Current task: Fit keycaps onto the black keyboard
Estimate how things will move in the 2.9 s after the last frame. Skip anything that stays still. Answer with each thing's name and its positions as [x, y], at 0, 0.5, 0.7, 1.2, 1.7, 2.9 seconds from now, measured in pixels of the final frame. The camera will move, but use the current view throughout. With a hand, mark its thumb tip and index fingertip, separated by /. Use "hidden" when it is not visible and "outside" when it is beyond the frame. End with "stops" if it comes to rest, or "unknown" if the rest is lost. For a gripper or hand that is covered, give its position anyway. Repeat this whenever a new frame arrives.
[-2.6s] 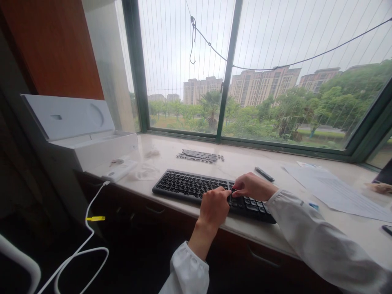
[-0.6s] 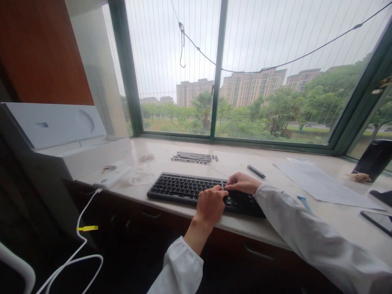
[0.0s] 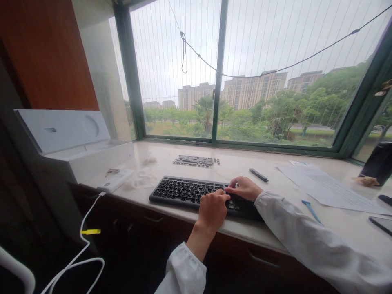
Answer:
right hand: [225, 190]/[231, 193] [224, 190]/[230, 192] [224, 190]/[230, 192] [225, 187]/[232, 189] [227, 176]/[227, 184] [227, 187]/[236, 186]

